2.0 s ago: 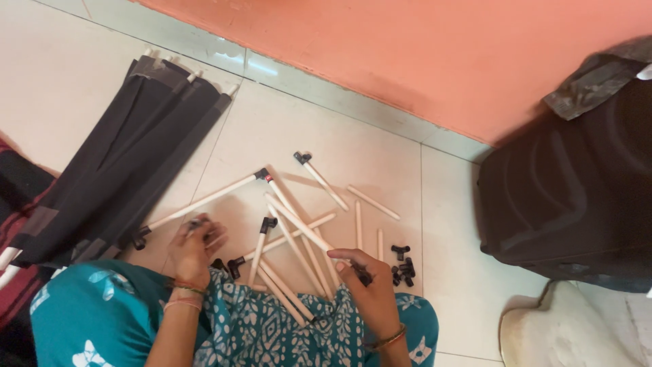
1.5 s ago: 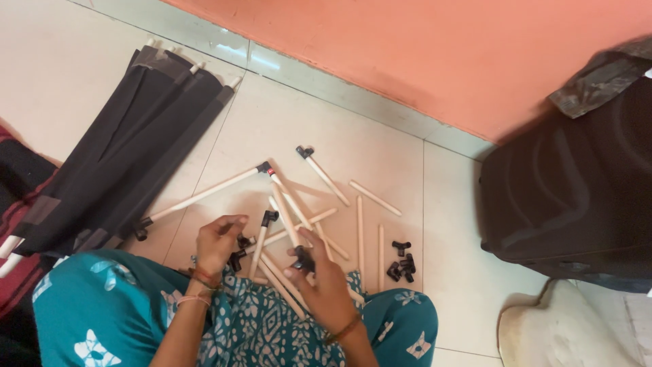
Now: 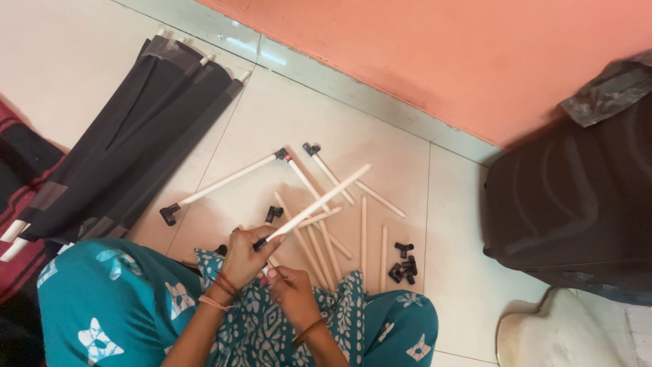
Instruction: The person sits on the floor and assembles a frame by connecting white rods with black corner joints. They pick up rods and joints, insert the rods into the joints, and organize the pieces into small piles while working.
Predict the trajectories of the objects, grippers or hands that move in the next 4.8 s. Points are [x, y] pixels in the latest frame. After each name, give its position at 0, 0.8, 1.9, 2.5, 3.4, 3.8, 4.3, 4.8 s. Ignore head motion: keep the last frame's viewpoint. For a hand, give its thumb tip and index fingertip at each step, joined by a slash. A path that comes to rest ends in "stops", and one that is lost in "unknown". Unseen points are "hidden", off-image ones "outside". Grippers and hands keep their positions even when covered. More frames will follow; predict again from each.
long white rod: [321, 201] [333, 204] [320, 178] [321, 224] [315, 242] [318, 242] [346, 232] [345, 227]
black corner joint: [261, 244] [254, 238] [267, 252] [260, 238] [251, 250] [250, 252] [273, 247] [268, 247]
white rod: [271, 267] [266, 307] [301, 328] [273, 314] [257, 308] [259, 307] [277, 298] [274, 298]
left hand: [282, 236]/[280, 236] [280, 235]/[281, 238] [273, 227]/[274, 247] [279, 234]/[275, 238] [258, 220]/[254, 247] [255, 219]/[248, 248] [297, 245]/[284, 260] [294, 243]/[278, 262]
right hand: [269, 267]/[261, 282] [267, 293]/[265, 317] [276, 266]/[272, 271] [266, 284]/[258, 299] [255, 288]/[249, 312] [254, 292]/[255, 317] [271, 289]/[269, 311] [268, 294]/[269, 315]

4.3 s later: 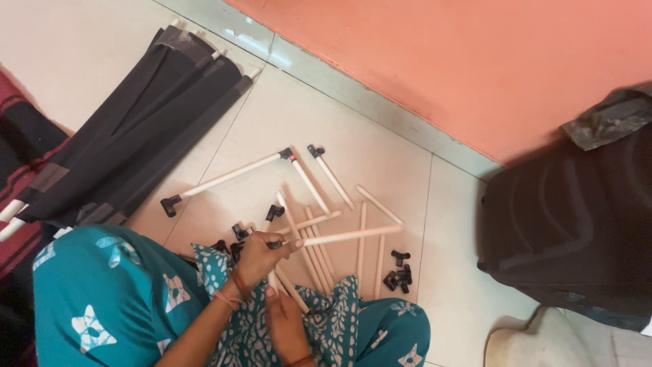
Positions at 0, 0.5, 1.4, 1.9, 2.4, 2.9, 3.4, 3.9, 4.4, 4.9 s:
long white rod: [348, 236] [349, 229] [313, 167] [330, 230] [318, 260] [297, 275] [286, 269] [282, 268] [275, 273] [279, 277]
black corner joint: [275, 245] [270, 244] [261, 236] [255, 231] [256, 235] [241, 222] [260, 208] [255, 215] [247, 221] [259, 218]
white rod: [275, 296] [271, 296] [280, 320] [302, 257] [300, 271] stops
left hand: [300, 245]/[285, 259] [297, 243]/[279, 260] [253, 203]/[254, 217] [283, 225]/[274, 240] [281, 229]/[269, 238] [263, 209]/[256, 229] [246, 201]/[264, 195] [249, 205]/[250, 206] [253, 202]/[255, 205] [253, 207]/[260, 203]
right hand: [270, 287]/[266, 309] [267, 292]/[266, 313] [282, 307]/[288, 313] [320, 264]/[331, 242] [351, 275]/[363, 268] [341, 307]/[327, 322] [313, 307]/[295, 310] [303, 305]/[298, 299] [299, 308]/[286, 311] [300, 316]/[285, 321]

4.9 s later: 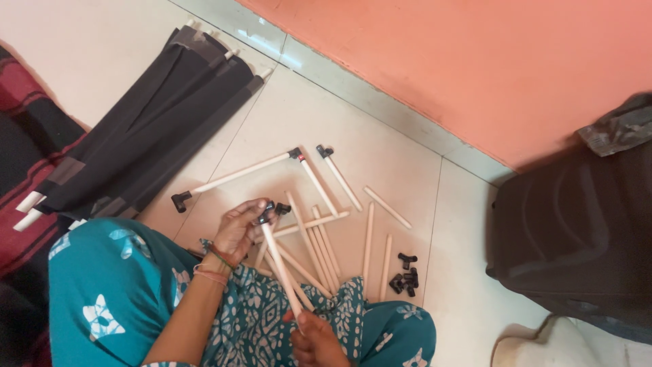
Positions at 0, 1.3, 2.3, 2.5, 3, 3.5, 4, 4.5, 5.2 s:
long white rod: [283, 273] [367, 244] stops
black corner joint: [265, 214] [254, 217] [341, 251] [338, 252] [357, 232] stops
short white rod: [262, 250] [262, 250] hidden hidden [266, 222] [277, 237] [367, 234] [286, 270] [290, 278]
black corner joint: [281, 209] [281, 209] [281, 209] [281, 209] [280, 198] [288, 190] [401, 193] [283, 217] [258, 214]
left hand: [258, 205]/[265, 202] [256, 217]/[253, 209] [274, 227]/[280, 218] [276, 238]/[282, 220] [274, 220]/[273, 216] [285, 217]/[274, 185] [290, 223]/[295, 209] [275, 209]/[286, 212] [256, 202]/[255, 207]
right hand: [302, 316]/[287, 320] [376, 266]/[381, 258] [326, 252]/[329, 242] [327, 254]/[328, 243] [358, 258]/[381, 245] [277, 273]/[276, 258] [346, 258]/[340, 250] [300, 285]/[291, 299] [288, 298]/[290, 292]

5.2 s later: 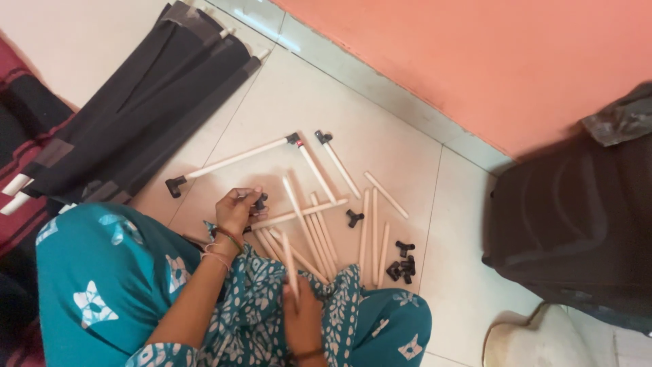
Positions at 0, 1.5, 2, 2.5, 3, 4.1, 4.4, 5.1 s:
short white rod: [290, 267] [305, 262] stops
black corner joint: [258, 203] [374, 238] [376, 243] stops
long white rod: [300, 213] [300, 213] [295, 216] [306, 234] [310, 273] [289, 287] [270, 270] [386, 238]
black corner joint: [246, 228] hidden [235, 206] [226, 213] [235, 220] [267, 212] [257, 216] [249, 215]
white rod: [304, 222] [304, 222] [322, 200] [343, 204] [354, 224] stops
left hand: [256, 191]/[255, 195] [242, 225]/[240, 209] [251, 202]/[251, 191] [231, 200]/[231, 182] [246, 208]/[250, 190] [261, 205]/[275, 201] [263, 207]/[262, 204] [250, 221]/[251, 209]
right hand: [288, 287]/[290, 281] [361, 251]/[370, 234] [307, 238]/[313, 216] [324, 232]/[336, 213] [319, 278]/[277, 282] [298, 289]/[295, 308] [273, 294]/[267, 306] [381, 256]/[390, 249]

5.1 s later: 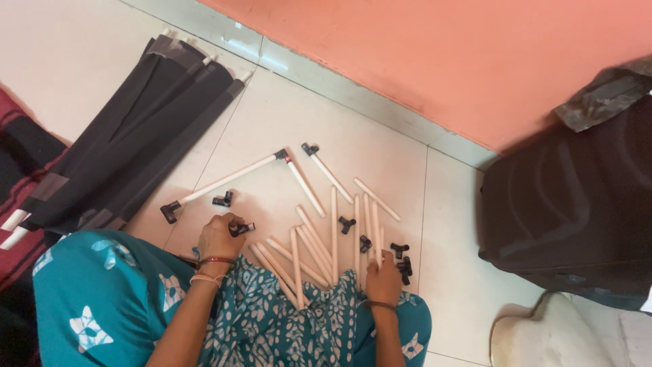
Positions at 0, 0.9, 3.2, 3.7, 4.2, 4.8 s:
long white rod: [377, 240] [342, 226] [341, 218] [344, 219] stops
black corner joint: [170, 211] [170, 211] [170, 211] [170, 211] [161, 215] [163, 194]
left hand: [241, 233]/[242, 221] [187, 204]/[204, 190] unknown
right hand: [373, 259]/[383, 250] [341, 255]/[346, 240] [338, 257]/[342, 242] [310, 213]/[318, 193] [302, 210]/[307, 196] [306, 200]/[309, 196]

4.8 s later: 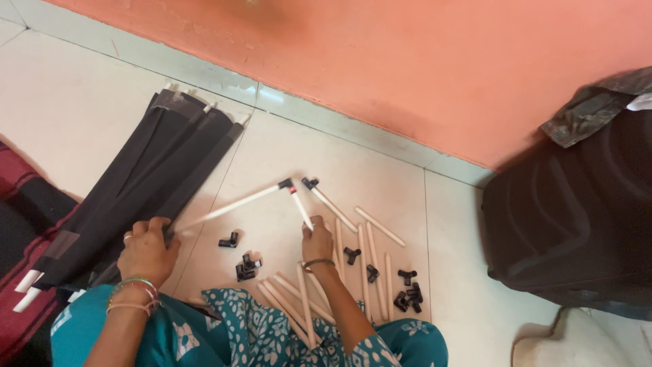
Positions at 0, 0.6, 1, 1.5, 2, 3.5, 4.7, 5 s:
long white rod: [228, 208] [248, 208] [186, 227] [112, 245] [169, 225] [287, 242] [299, 262] [300, 263]
black corner joint: [285, 183] [318, 207] [277, 224] [228, 245] [236, 252] hidden [234, 238] [235, 238]
black corner joint: [168, 234] [167, 213] [89, 229] [83, 212] [78, 196] [353, 221] [361, 278] [363, 278]
short white rod with red band: [304, 211] [325, 239] [283, 263] [235, 287] [242, 300] [339, 254] stops
left hand: [180, 239]/[166, 221] [184, 214]/[176, 191] [231, 232]/[231, 214] [231, 222]/[237, 250] [247, 240]/[243, 259] [227, 262]/[233, 262] [245, 245]/[244, 241] [246, 240]/[240, 249]
right hand: [307, 227]/[309, 224] [322, 255]/[314, 254] [291, 270]/[279, 284] [245, 303]/[241, 321] [242, 323]/[240, 343] [345, 271]/[351, 253] [362, 281]/[360, 270] [362, 286]/[368, 268]

